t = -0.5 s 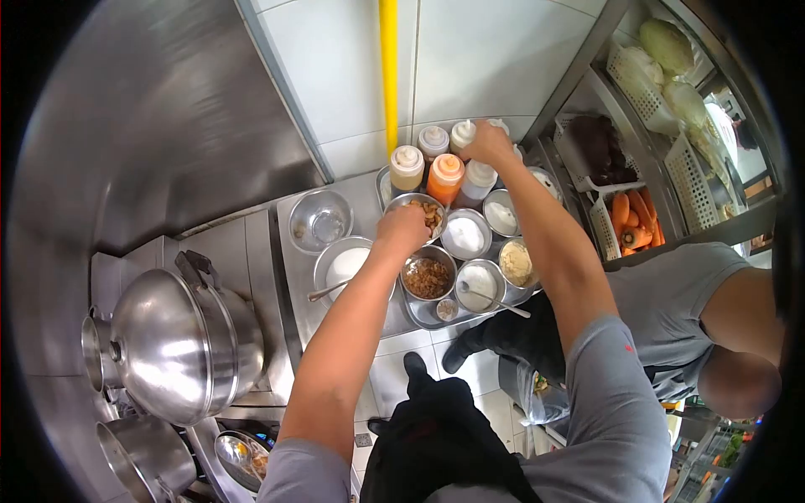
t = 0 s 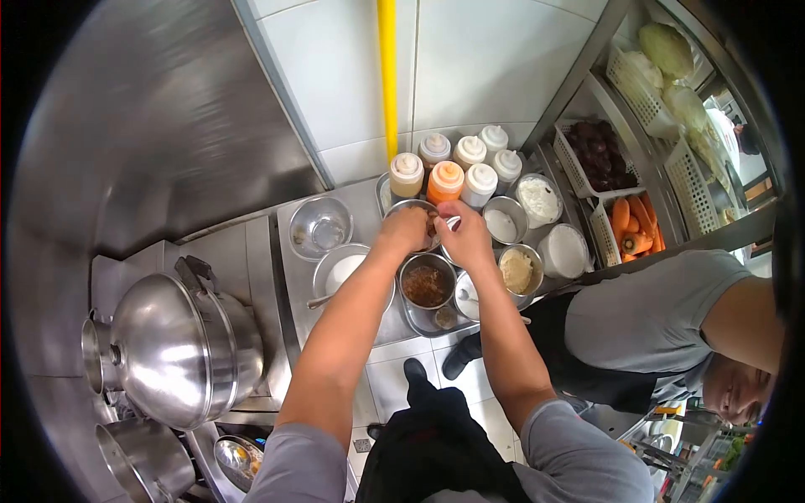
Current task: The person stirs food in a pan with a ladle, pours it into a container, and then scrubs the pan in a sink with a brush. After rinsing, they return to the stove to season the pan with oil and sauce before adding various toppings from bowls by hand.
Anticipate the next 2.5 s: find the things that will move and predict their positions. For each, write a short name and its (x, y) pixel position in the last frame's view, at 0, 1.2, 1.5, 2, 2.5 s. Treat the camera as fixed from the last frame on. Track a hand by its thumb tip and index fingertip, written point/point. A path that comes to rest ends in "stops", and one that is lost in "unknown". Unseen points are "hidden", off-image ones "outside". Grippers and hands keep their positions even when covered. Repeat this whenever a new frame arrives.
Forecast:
left hand: (426, 234)/(420, 228) (416, 247)/(417, 244) (414, 249)/(411, 244) (413, 258)/(416, 252) (419, 253)/(422, 248)
right hand: (443, 219)/(446, 207) (444, 238)/(440, 227) stops

